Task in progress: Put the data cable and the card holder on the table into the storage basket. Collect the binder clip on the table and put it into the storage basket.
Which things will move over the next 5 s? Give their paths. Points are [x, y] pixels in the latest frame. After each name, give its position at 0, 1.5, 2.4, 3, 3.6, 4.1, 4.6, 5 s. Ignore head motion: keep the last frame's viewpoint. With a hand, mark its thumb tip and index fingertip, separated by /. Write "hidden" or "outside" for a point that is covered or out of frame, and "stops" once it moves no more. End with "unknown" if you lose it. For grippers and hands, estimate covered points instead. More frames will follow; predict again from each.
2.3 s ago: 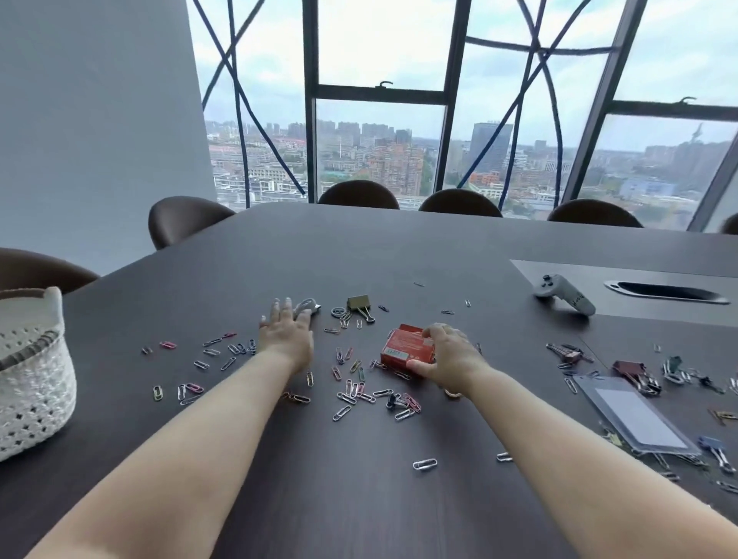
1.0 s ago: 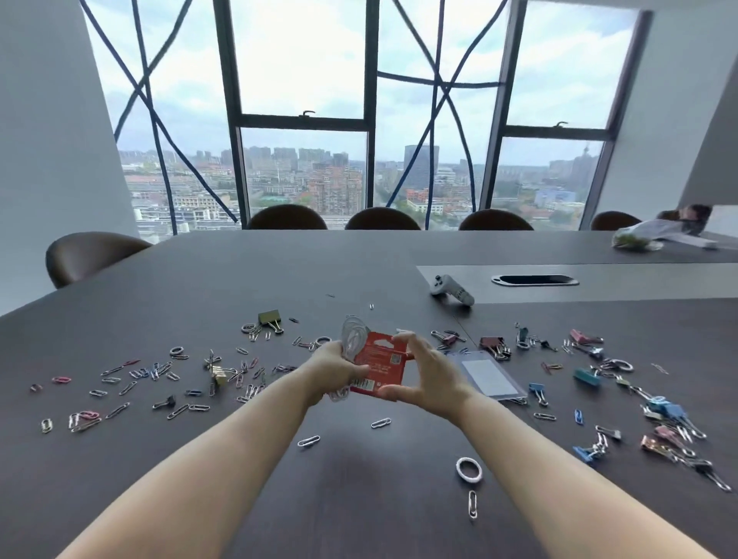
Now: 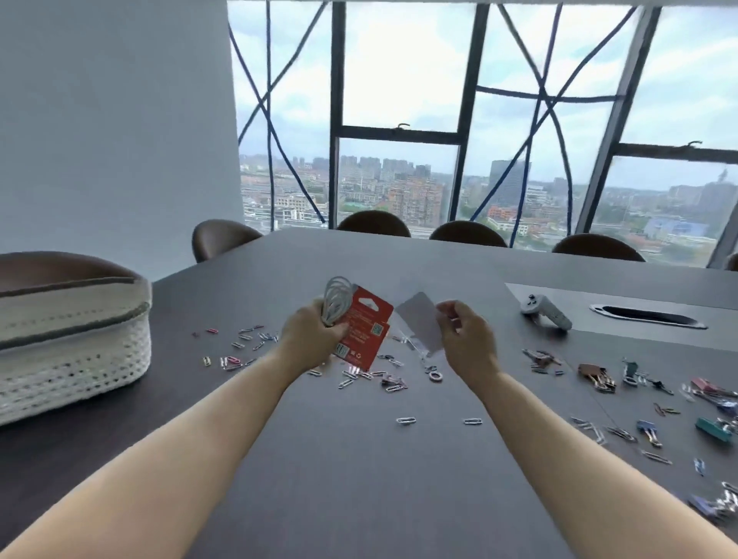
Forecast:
bunch of paper clips and yellow binder clips: [341, 351] [341, 351] [341, 351] [304, 351] [339, 371] [339, 371] [340, 376] [381, 401]
left hand: [347, 322]/[344, 314] [44, 347]/[17, 361] [302, 383]/[293, 343] [277, 356]/[264, 329] [262, 322]/[237, 303] [285, 326]/[282, 312] [316, 364]/[326, 352] [367, 431]/[351, 357]
right hand: [440, 314]/[433, 309] [121, 340]/[123, 303] [325, 388]/[365, 345] [308, 350]/[307, 336] [355, 308]/[354, 310] [337, 321]/[338, 304] [352, 368]/[335, 361] [400, 378]/[391, 357]

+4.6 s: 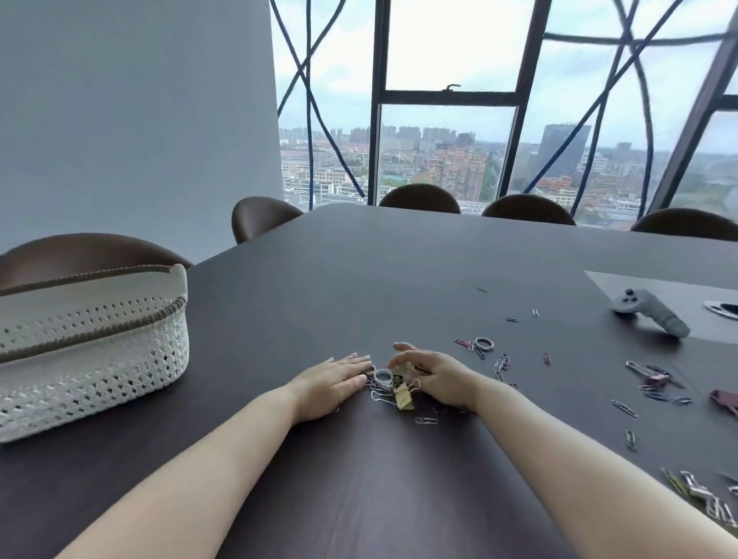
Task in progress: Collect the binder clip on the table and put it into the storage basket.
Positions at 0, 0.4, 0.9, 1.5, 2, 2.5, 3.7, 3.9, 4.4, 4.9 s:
white woven storage basket: [90, 348] [90, 348] [90, 348] [90, 348] [90, 348] [90, 348] [102, 385] [88, 390] [123, 419] [124, 438]
bunch of paper clips and yellow binder clips: [392, 387] [447, 430] [423, 399] [432, 399] [294, 335] [67, 279] [133, 369] [133, 369] [133, 369] hidden
left hand: [364, 376]/[375, 359] [436, 477]/[409, 374] [414, 390]/[406, 370] [420, 392]/[400, 384] [304, 334]/[287, 341] [114, 277]/[92, 273] [107, 399]/[103, 377] [56, 401]/outside [148, 411]/[82, 413] [253, 418]/[255, 378]
right hand: [407, 380]/[387, 371] [475, 405]/[461, 375] [428, 418]/[427, 374] [445, 396]/[464, 391] [360, 345]/[376, 364] [175, 287]/[196, 313] [115, 247]/[142, 276] [114, 289]/[142, 303] [209, 328]/[216, 327] [398, 377]/[382, 377]

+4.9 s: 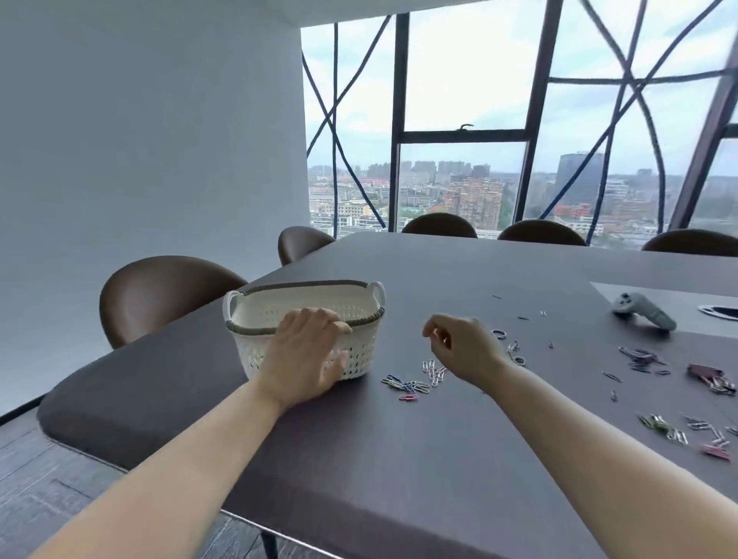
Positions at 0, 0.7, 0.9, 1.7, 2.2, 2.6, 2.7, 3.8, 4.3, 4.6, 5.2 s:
white woven storage basket: [307, 330] [328, 334] stops
bunch of colorful binder clips and paper clips: [729, 397] [729, 397] [729, 397] outside outside outside outside outside outside outside outside
left hand: [344, 355]/[343, 332] [623, 478]/[592, 406] [678, 529]/[631, 423] outside/[705, 402] [709, 431]/[684, 394] [707, 420]/[685, 387] [710, 414]/[688, 380] [692, 399]/[673, 369] [683, 390]/[660, 361] [673, 386]/[643, 351] [649, 377]/[616, 350]
right hand: [437, 335]/[425, 336] [716, 474]/[723, 442] [705, 531]/outside outside outside outside outside outside outside [690, 354]/[676, 350] [680, 360]/[667, 347]

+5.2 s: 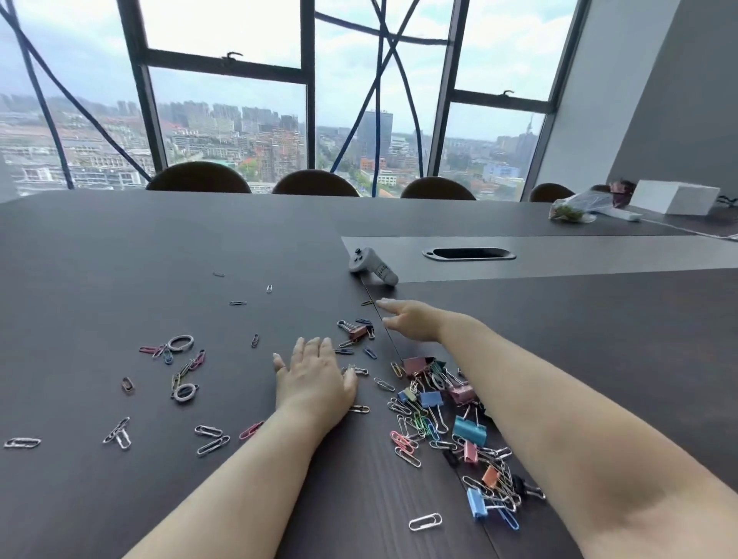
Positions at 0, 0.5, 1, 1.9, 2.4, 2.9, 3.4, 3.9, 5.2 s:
bunch of colorful binder clips and paper clips: [450, 421] [449, 426] [450, 428] [438, 429] [434, 433] [443, 430] [367, 388] outside outside
left hand: [350, 362]/[323, 332] [349, 358]/[329, 333] [383, 360]/[367, 327] [422, 442]/[413, 410] [413, 427]/[402, 411] [407, 424]/[386, 416] [272, 354]/[260, 355] outside unknown
right hand: [387, 325]/[381, 309] [369, 339]/[368, 336] [468, 379]/[470, 355] [431, 467]/[443, 400] [443, 445]/[469, 435] [446, 441]/[480, 427] [315, 403]/[363, 408] outside outside

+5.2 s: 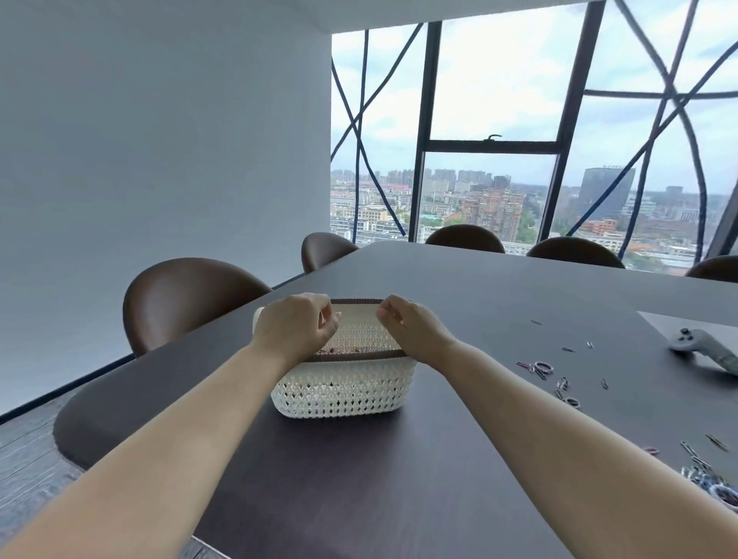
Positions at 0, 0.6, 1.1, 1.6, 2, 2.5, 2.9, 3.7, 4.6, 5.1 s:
bunch of mixed clips and rings: [709, 478] [709, 478] [709, 478] [709, 478] [709, 478] [709, 478] [709, 478] [709, 478] [700, 485] [690, 493]
left hand: [339, 308]/[327, 317] [530, 394]/[527, 368] [514, 364]/[508, 350] [515, 367]/[508, 355] [516, 370]/[507, 355] [516, 370]/[518, 355] [556, 376]/[550, 357] [625, 449]/[605, 419] [673, 472]/[645, 432] [663, 437]/[651, 411]
right hand: [378, 308]/[381, 320] [579, 355]/[573, 343] [532, 331]/[536, 317] [532, 344]/[526, 332] [586, 339]/[586, 334] [574, 384]/[557, 368] [623, 409]/[601, 406] outside [715, 486]/[727, 461] outside

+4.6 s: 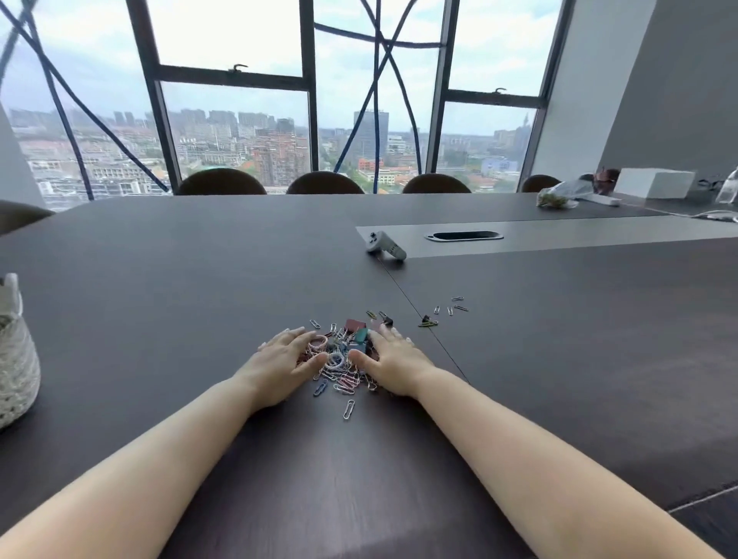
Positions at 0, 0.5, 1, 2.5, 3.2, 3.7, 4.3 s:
white woven storage basket: [16, 357] [16, 357] [16, 357] [16, 357] [16, 357] [16, 357] outside
bunch of mixed clips and rings: [344, 355] [351, 361] [346, 364] [332, 349] [87, 245] outside outside
left hand: [324, 354]/[316, 328] [328, 327]/[328, 308] [312, 334]/[322, 328] [309, 339]/[294, 348] outside outside outside
right hand: [350, 352]/[369, 327] [426, 307]/[450, 290] [357, 333]/[345, 328] [356, 343]/[370, 343] [63, 226]/[75, 241] outside outside

